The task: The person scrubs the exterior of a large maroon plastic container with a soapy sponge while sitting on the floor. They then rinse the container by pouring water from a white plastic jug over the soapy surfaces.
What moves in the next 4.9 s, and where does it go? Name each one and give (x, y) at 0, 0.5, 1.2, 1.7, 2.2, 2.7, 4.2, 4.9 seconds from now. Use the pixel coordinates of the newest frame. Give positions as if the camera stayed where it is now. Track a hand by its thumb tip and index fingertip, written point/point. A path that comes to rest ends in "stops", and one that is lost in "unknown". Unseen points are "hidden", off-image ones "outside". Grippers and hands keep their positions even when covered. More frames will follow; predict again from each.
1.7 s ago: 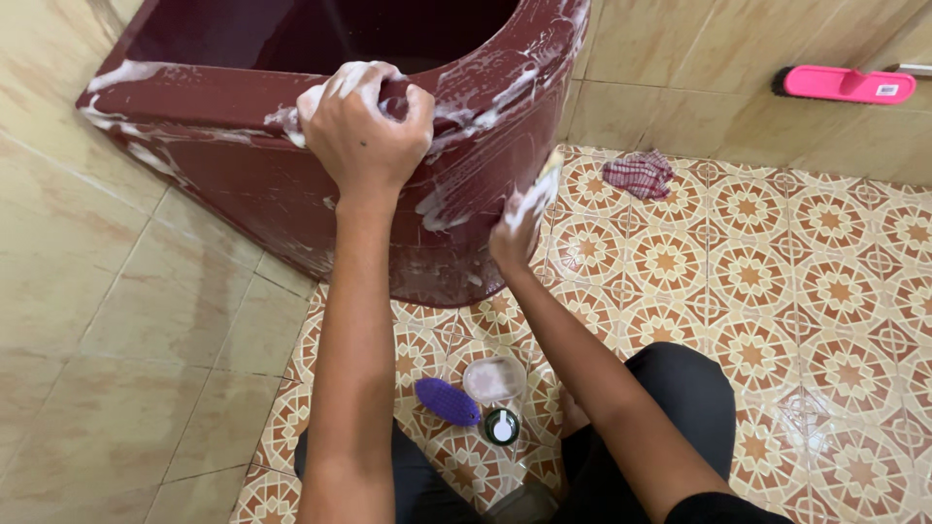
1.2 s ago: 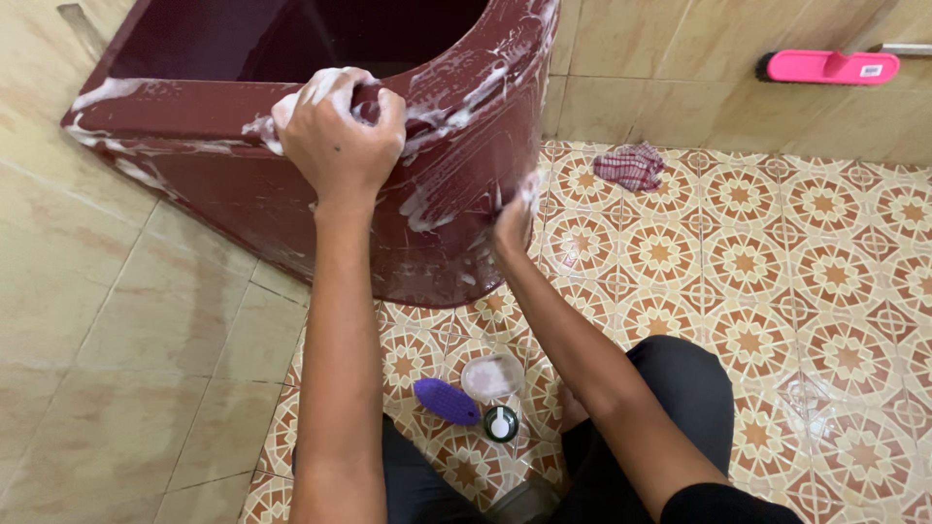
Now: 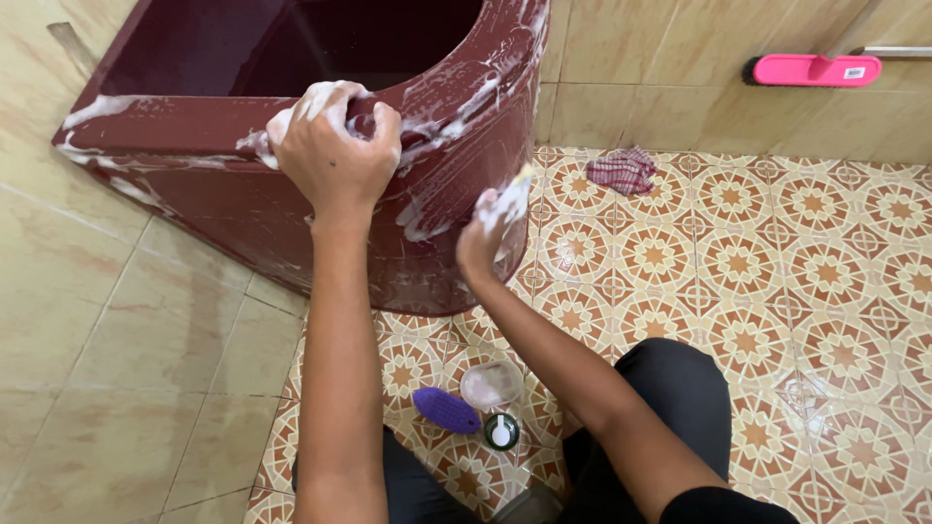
yellow and green sponge: (518, 185) (496, 120) (498, 67) (356, 90) (301, 130) (122, 112) (210, 131) (165, 105)
left hand: (377, 103)/(362, 96) (373, 103)/(354, 93) (341, 95)/(349, 94) (359, 147)/(335, 98) (327, 151)/(306, 119) (132, 121)/(117, 99) (204, 138)/(216, 120) (179, 122)/(174, 99)
right hand: (489, 196)/(508, 191) (450, 178)/(479, 139) (457, 139)/(477, 112) (392, 163)/(382, 83) (407, 147)/(383, 77) (368, 143)/(383, 109) (360, 147)/(365, 122) (366, 149)/(374, 120)

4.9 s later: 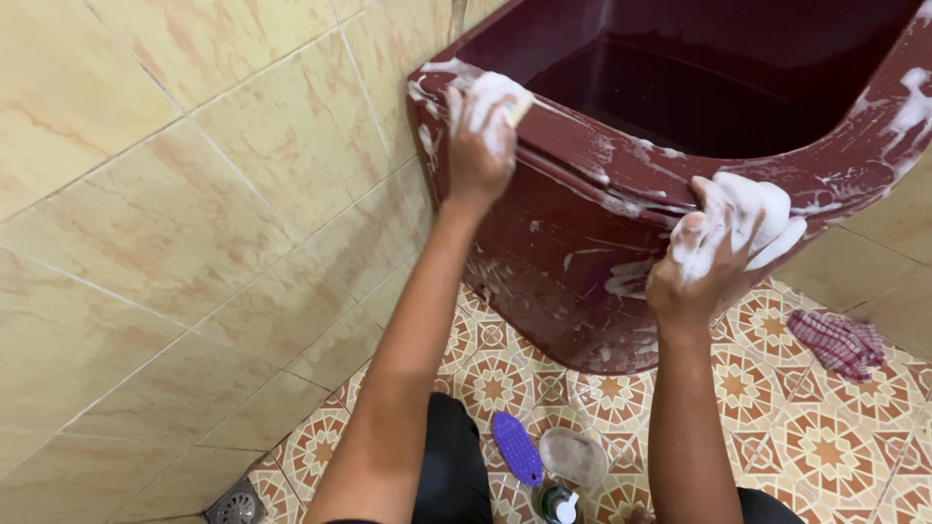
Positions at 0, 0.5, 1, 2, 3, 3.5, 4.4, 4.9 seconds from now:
yellow and green sponge: (504, 100) (550, 131) (586, 153) (598, 175) (433, 109) (533, 175) (463, 242) (484, 170)
left hand: (506, 117)/(511, 99) (553, 148)/(556, 134) (593, 180)/(591, 152) (614, 214)/(609, 179) (460, 135)/(430, 108) (566, 210)/(527, 171) (468, 226)/(463, 239) (497, 189)/(477, 170)
right hand: (701, 215)/(695, 190) (696, 209)/(685, 188) (697, 217)/(687, 188) (675, 208)/(675, 185) (672, 209)/(682, 191) (662, 213)/(677, 184) (650, 215)/(669, 186) (648, 213)/(669, 183)

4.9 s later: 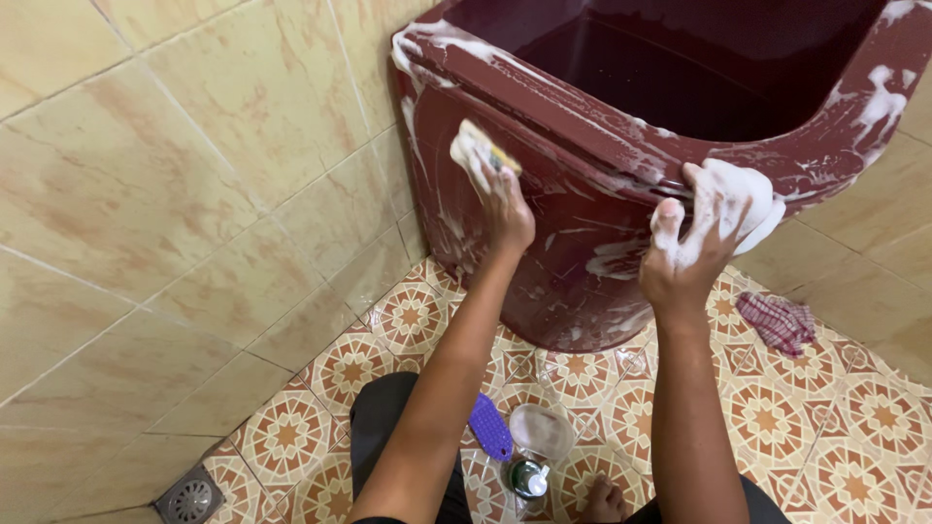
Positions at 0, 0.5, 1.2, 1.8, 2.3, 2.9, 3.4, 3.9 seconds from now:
yellow and green sponge: (485, 151) (468, 226) (503, 229) (546, 192) (521, 267) (591, 210) (662, 239) (773, 280)
left hand: (498, 171)/(476, 151) (452, 213)/(464, 219) (522, 242)/(495, 226) (564, 213)/(534, 184) (537, 272)/(514, 262) (612, 266)/(598, 230) (616, 277)/(557, 197) (631, 288)/(562, 194)
right hand: (670, 198)/(686, 171) (666, 196)/(678, 171) (668, 199)/(680, 173) (668, 197)/(681, 173) (661, 198)/(673, 172) (588, 267)/(599, 234) (602, 286)/(643, 245) (767, 287)/(777, 277)

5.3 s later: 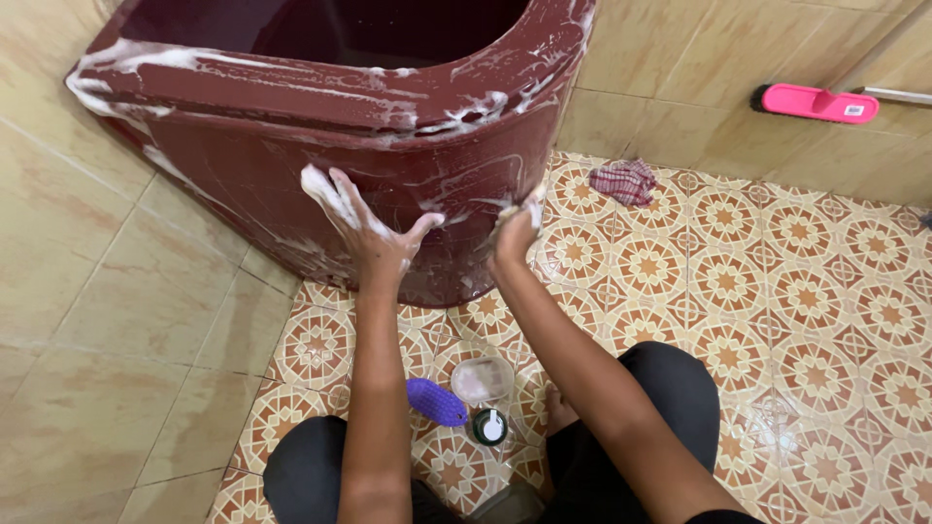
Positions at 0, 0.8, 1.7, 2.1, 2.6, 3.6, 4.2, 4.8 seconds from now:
yellow and green sponge: (533, 201) (530, 146) (507, 177) (479, 235) (436, 218) (339, 220) (311, 215) (280, 173)
right hand: (531, 200)/(512, 200) (502, 190)/(507, 172) (497, 203)/(524, 179) (468, 242)/(497, 225) (434, 229)/(447, 216) (437, 185)/(434, 181) (426, 194)/(421, 188) (433, 191)/(425, 187)

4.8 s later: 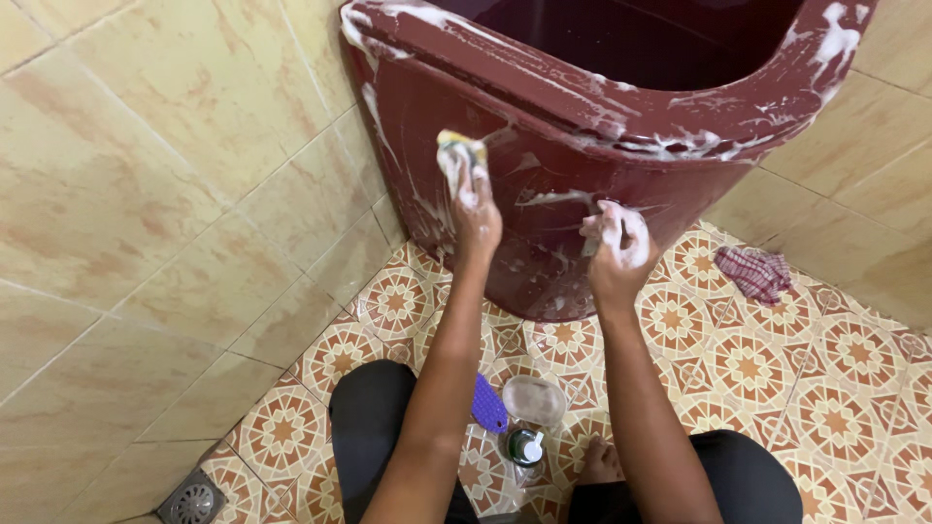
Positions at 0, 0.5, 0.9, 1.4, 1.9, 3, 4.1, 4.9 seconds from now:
yellow and green sponge: (462, 151) (444, 173) (375, 66) (532, 106) (534, 146) (724, 130) (749, 103) (776, 30)
left hand: (477, 175)/(467, 154) (469, 197)/(452, 185) (403, 78)/(376, 65) (555, 154)/(529, 112) (485, 143)/(483, 99) (677, 83)/(659, 87) (750, 92)/(706, 102) (742, 90)/(712, 102)
right hand: (610, 211)/(601, 206) (618, 203)/(616, 191) (620, 198)/(617, 183) (604, 193)/(601, 159) (519, 177)/(548, 113) (703, 144)/(738, 97) (751, 119)/(786, 69) (781, 27)/(797, 13)

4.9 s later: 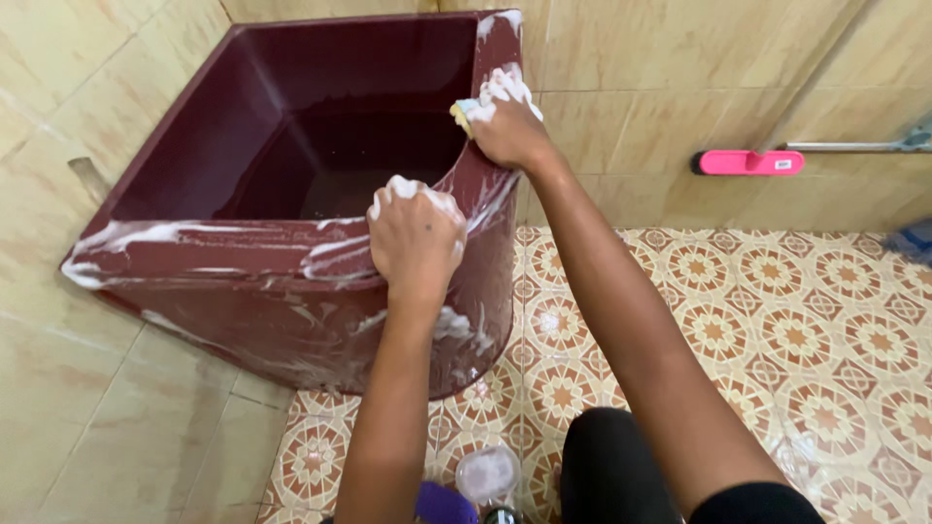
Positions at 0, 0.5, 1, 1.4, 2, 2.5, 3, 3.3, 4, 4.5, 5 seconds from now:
yellow and green sponge: (472, 114) (458, 182) (512, 134) (515, 247) (483, 243) (451, 297) (388, 321) (395, 337) (434, 405) (427, 426) (381, 397)
clear plastic soap bowl: (488, 473) (488, 473) (488, 473) (488, 473) (488, 473) (488, 473) (488, 473) (488, 473) (488, 473) (472, 453) (417, 403)
left hand: (440, 194)/(428, 206) (439, 193)/(426, 195) (435, 189)/(426, 203) (447, 199)/(433, 193) (428, 317)/(346, 304) (408, 341)/(373, 319) (386, 332)/(379, 323) (393, 345)/(387, 341) (428, 407)/(424, 404) (430, 429)/(423, 421) (380, 392)/(375, 391)
right hand: (472, 113)/(481, 96) (465, 197)/(466, 164) (526, 159)/(523, 133) (513, 261)/(509, 250) (487, 286)/(493, 246) (455, 309)/(464, 296) (399, 354)/(400, 327) (415, 353)/(416, 338) (457, 403)/(453, 390) (493, 433)/(492, 423) (443, 393)/(439, 386)

